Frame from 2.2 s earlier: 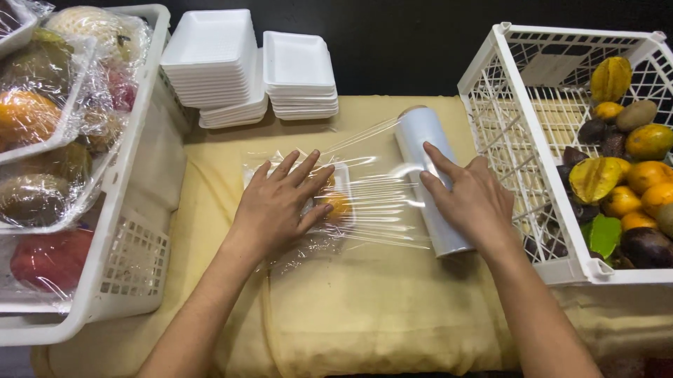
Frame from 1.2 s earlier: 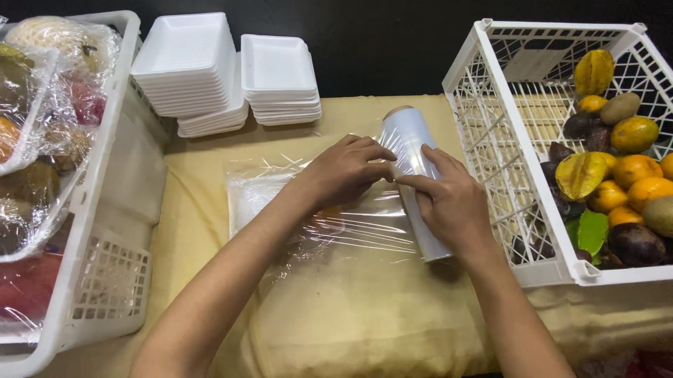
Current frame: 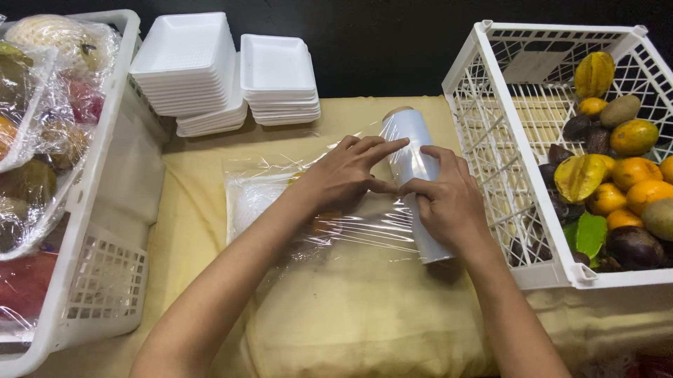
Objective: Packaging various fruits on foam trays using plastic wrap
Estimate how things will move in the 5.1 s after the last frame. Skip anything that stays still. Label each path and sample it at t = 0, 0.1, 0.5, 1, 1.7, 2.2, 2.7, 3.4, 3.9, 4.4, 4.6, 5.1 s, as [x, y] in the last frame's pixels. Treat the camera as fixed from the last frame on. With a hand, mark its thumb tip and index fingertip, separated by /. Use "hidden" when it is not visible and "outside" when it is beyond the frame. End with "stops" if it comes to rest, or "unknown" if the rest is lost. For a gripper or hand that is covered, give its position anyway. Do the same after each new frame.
left hand: [371, 181]/[398, 194] [369, 181]/[395, 189] [372, 161]/[389, 154] [402, 197]/[394, 199] [404, 214]/[398, 213] [419, 233]/[414, 230] [415, 266]/[411, 253] [410, 154]/[415, 152] [396, 164]/[398, 163] [381, 162]/[391, 148] [391, 140]/[398, 144] [381, 136]/[402, 125]
right hand: [422, 189]/[402, 197] [421, 189]/[404, 198] [423, 184]/[408, 181] [412, 183]/[403, 165] [416, 181]/[405, 164] [416, 181]/[403, 163] [413, 182]/[400, 165] [426, 180]/[418, 148] [418, 169]/[409, 148] stops

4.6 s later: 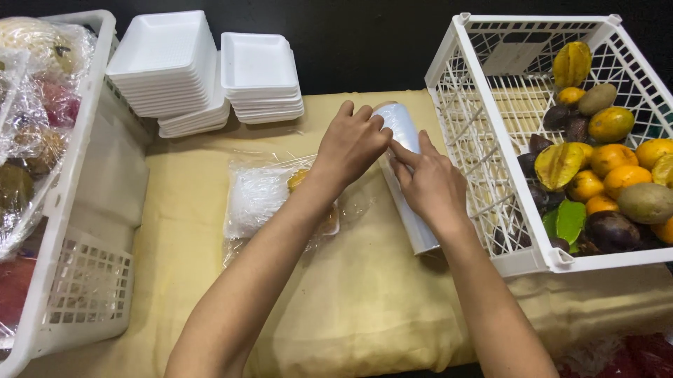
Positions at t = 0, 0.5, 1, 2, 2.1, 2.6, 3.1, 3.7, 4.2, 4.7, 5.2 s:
roll of plastic wrap: [410, 177] [409, 178] [411, 177] [455, 189] stops
foam tray with two oranges and a white-netted fruit: [282, 202] [282, 202] [282, 202] [282, 202] [282, 202] [293, 202] [292, 202] [283, 202] [280, 185] [307, 174] [306, 179]
left hand: [372, 134]/[379, 138] [362, 130]/[381, 118] [351, 91]/[359, 99] [361, 95]/[368, 89] [365, 93]/[370, 89] [364, 108]/[367, 75] [344, 139]/[346, 143] [333, 145]/[346, 128] [300, 104]/[314, 81] [270, 92]/[263, 75] [263, 108]/[229, 76]
right hand: [393, 162]/[385, 142] [396, 161]/[387, 141] [398, 162]/[387, 142] [412, 181]/[430, 132] [378, 195]/[412, 148] [358, 197]/[385, 174] [365, 208]/[385, 194] [366, 206]/[384, 193] [369, 164]/[379, 155] [375, 110]/[387, 98] [367, 119]/[367, 105]

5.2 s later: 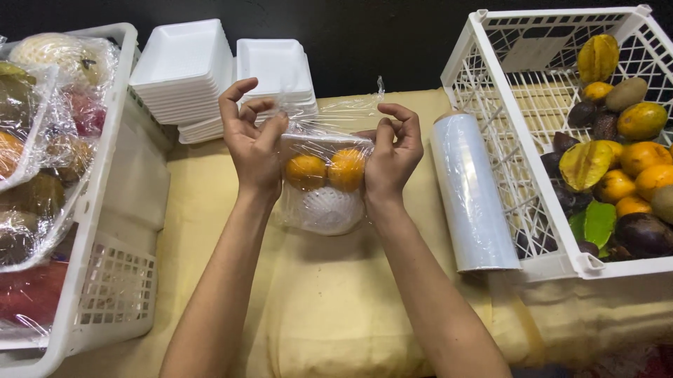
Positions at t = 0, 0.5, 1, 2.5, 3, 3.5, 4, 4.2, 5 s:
foam tray with two oranges and a white-netted fruit: [324, 183] [325, 186] [325, 189] [316, 172] [324, 191] [317, 202] [313, 203] [321, 187] [304, 167]
left hand: [281, 114]/[248, 83] [289, 126]/[293, 111] [313, 140]/[314, 134] [274, 131]/[252, 107] [288, 139]/[280, 125] [281, 167]/[278, 141] [265, 146]/[272, 129] [249, 162]/[253, 141] [311, 200]/[253, 100]
right hand: [384, 122]/[385, 108] [376, 134]/[366, 115] [372, 137]/[370, 115] [345, 155]/[359, 134] [342, 146]/[342, 134] [350, 159]/[341, 141] [360, 162]/[344, 143] [375, 158]/[364, 141] [362, 132]/[391, 84]

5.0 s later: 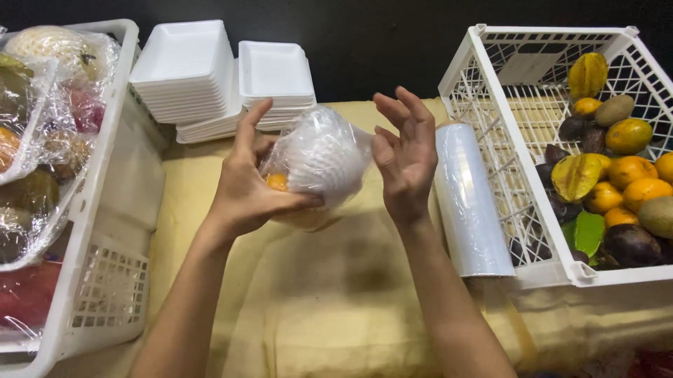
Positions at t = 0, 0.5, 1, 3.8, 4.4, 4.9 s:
foam tray with two oranges and a white-netted fruit: [313, 168] [315, 205] [315, 205] outside outside outside
left hand: [319, 201]/[264, 100] [325, 234]/[316, 135] [309, 175]/[313, 156] unknown
right hand: [374, 135]/[403, 89] [332, 161]/[331, 150] [345, 151]/[347, 150] outside outside outside

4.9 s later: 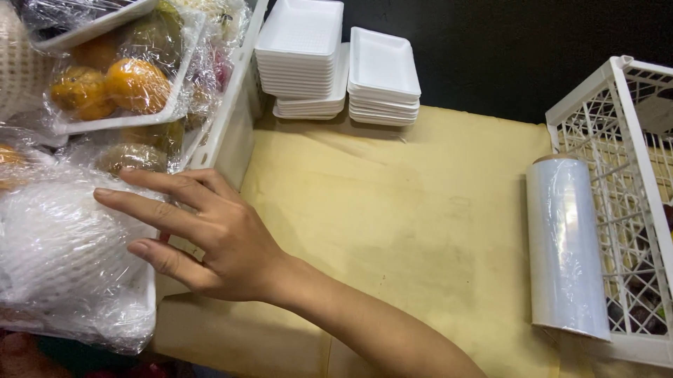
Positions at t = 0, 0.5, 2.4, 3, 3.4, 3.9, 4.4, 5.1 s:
foam tray with two oranges and a white-netted fruit: [65, 252] [25, 266] outside outside outside outside outside outside
right hand: [137, 243]/[112, 201] [116, 249]/[89, 202] outside outside outside outside outside outside

